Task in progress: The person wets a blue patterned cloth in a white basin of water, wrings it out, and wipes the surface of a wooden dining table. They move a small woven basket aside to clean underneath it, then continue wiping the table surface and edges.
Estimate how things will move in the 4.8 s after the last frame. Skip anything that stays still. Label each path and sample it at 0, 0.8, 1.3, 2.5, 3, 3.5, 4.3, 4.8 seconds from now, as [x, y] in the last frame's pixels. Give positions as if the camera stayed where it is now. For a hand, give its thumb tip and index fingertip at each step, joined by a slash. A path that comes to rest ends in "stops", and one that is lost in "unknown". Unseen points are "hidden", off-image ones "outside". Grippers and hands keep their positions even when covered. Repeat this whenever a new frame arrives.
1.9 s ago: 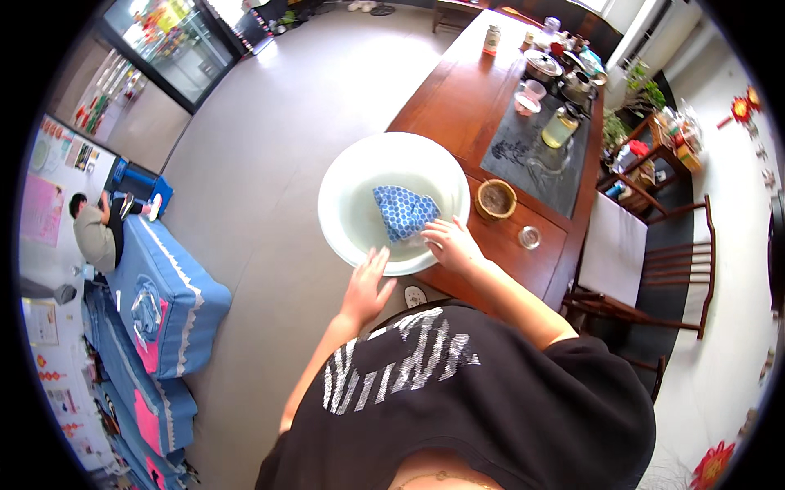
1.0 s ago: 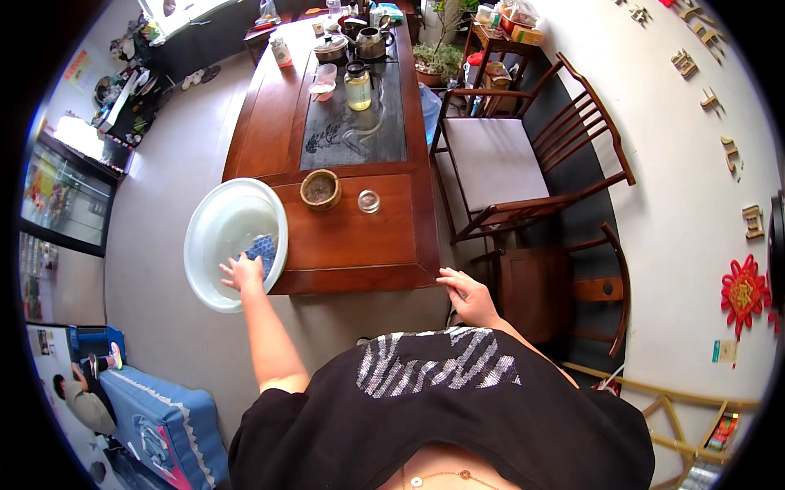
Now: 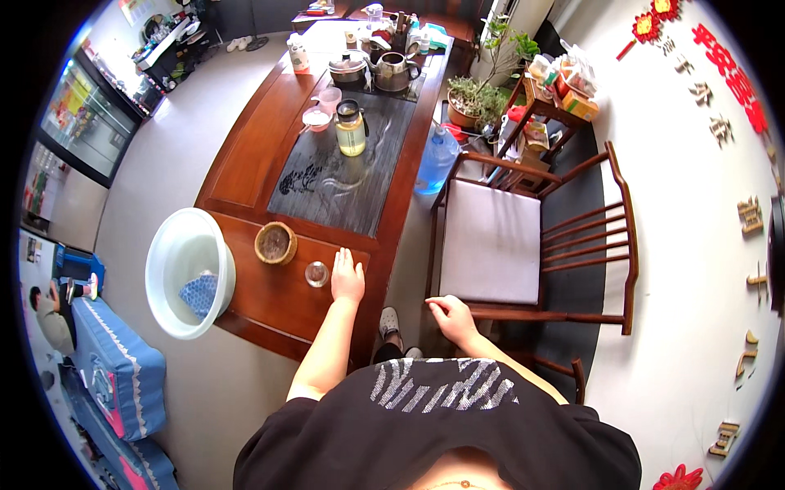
left hand: [358, 263]/[345, 248] [400, 182]/[387, 167] stops
right hand: [431, 304]/[429, 299] [424, 125]/[427, 118] [425, 94]/[424, 85] [419, 100]/[415, 91] stops

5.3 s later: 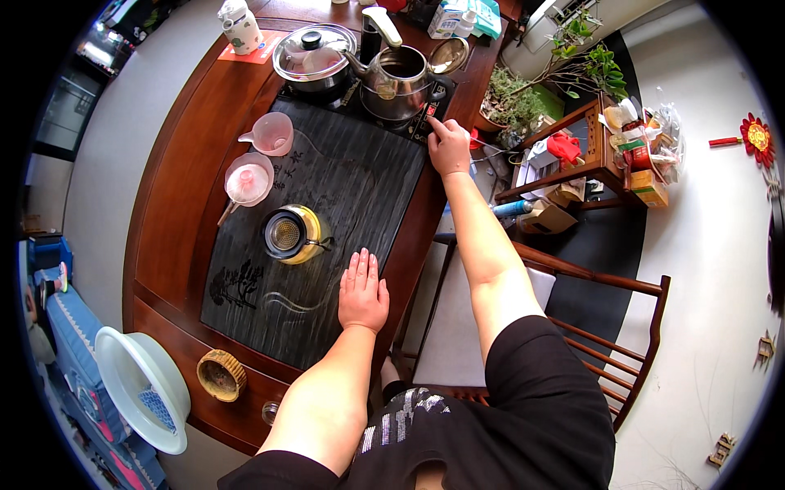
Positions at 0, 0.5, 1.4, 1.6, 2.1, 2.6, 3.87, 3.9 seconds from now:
small clear glass cup: [271, 412] [271, 412] [271, 412] [271, 412] [271, 412] [279, 391] [300, 281] [287, 292]
right hand: [431, 133]/[429, 119] [434, 132]/[432, 119] [410, 380]/[400, 372] [398, 382]/[387, 377] [349, 412]/[342, 406] [286, 379]/[279, 358] [312, 263]/[335, 240] [297, 271]/[320, 249]

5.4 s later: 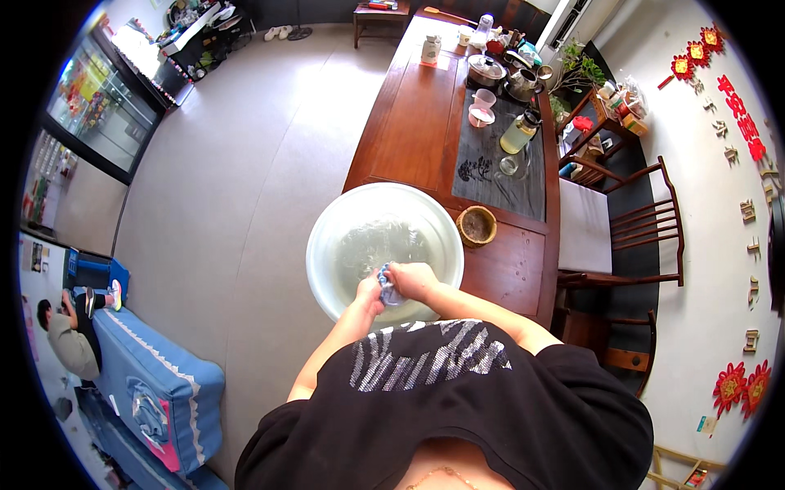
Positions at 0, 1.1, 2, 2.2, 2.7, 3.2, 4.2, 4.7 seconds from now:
blue patterned cloth: [388, 284] [383, 276] [383, 281] [379, 275] [371, 267] [375, 283] [382, 283] [385, 282]
left hand: [377, 265]/[389, 270] [376, 288]/[369, 275] [364, 270]/[366, 272] [349, 265]/[352, 266] [377, 295]/[364, 267] [354, 263]/[372, 270] [366, 275]/[344, 267] [366, 282]/[353, 268]
right hand: [387, 278]/[394, 277] [402, 269]/[401, 262] [389, 282]/[391, 271] [398, 267]/[400, 260] [395, 274]/[384, 254] [382, 275]/[377, 267] [383, 275]/[387, 267] [385, 276]/[383, 271]

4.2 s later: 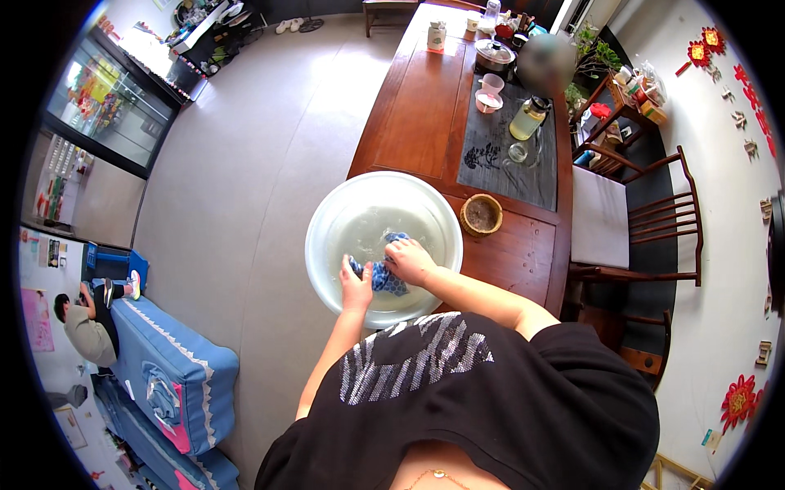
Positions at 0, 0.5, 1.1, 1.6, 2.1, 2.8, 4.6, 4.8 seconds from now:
blue patterned cloth: [383, 272] [386, 271] [367, 269] [386, 265] [384, 258] [387, 261] [375, 253] [377, 254]
left hand: [368, 264]/[347, 256] [369, 271]/[357, 257] [360, 249]/[377, 248] [358, 257]/[362, 257] [366, 246]/[363, 240] [380, 294]/[376, 289] [360, 248]/[354, 231] [350, 256]/[345, 246]
right hand: [385, 264]/[388, 257] [386, 265]/[386, 260] [353, 295]/[358, 284] [393, 262]/[395, 253] [397, 252]/[398, 242] [422, 269]/[410, 268] [386, 243]/[376, 236] [395, 240]/[386, 235]

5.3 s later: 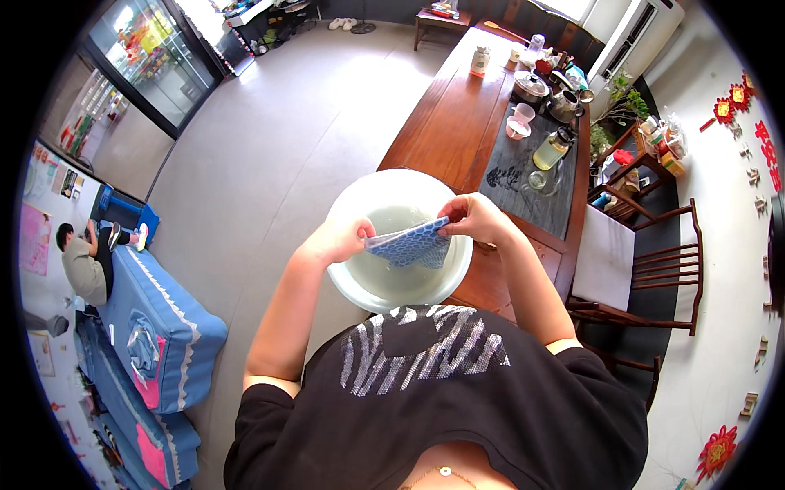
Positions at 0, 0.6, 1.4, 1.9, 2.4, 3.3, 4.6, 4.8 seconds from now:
blue patterned cloth: [410, 244] [415, 232] [392, 246] [389, 241] [401, 255] [399, 236] [403, 243] [401, 233]
left hand: [361, 242]/[367, 237] [369, 220]/[382, 220] [371, 217]/[387, 217] [369, 233]/[379, 221] [373, 243]/[355, 243] [387, 228]/[383, 238] [382, 237]/[387, 235] [379, 229]/[404, 252]
right hand: [443, 233]/[441, 222] [449, 207]/[447, 201] [413, 244]/[403, 240] [416, 217]/[410, 219] [419, 228]/[419, 218] [409, 229]/[418, 227] [417, 241]/[412, 231] [419, 242]/[413, 228]

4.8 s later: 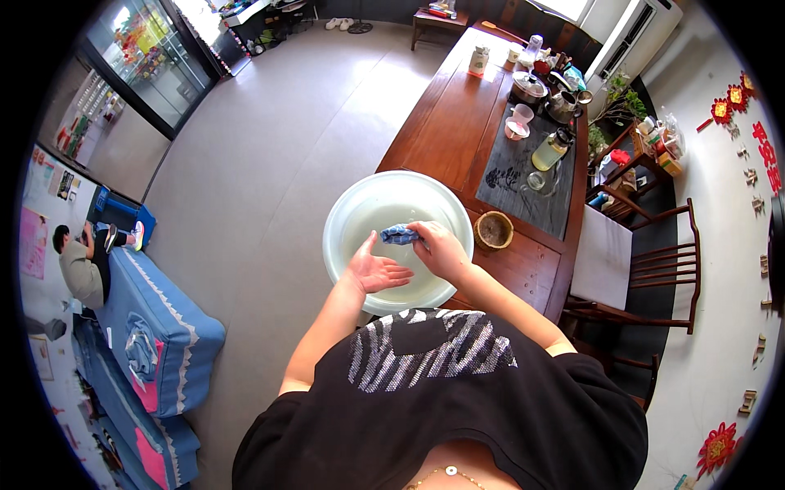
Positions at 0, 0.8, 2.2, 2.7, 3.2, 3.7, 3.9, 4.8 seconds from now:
blue patterned cloth: [400, 235] [403, 252] [396, 251] [409, 260] [412, 257] [415, 253] [415, 258] [401, 256]
left hand: [377, 232]/[402, 254] [388, 247]/[405, 246] [410, 236]/[407, 237] [398, 231]/[405, 252] [412, 235]/[411, 254] [444, 286]/[432, 281] [444, 292]/[433, 288] [423, 286]/[426, 274]
right hand: [418, 244]/[412, 230] [406, 231]/[405, 229] [412, 234]/[397, 243] [406, 241]/[395, 252] [413, 236]/[400, 241] [400, 235]/[389, 239] [386, 245]/[381, 253] [394, 233]/[390, 239]

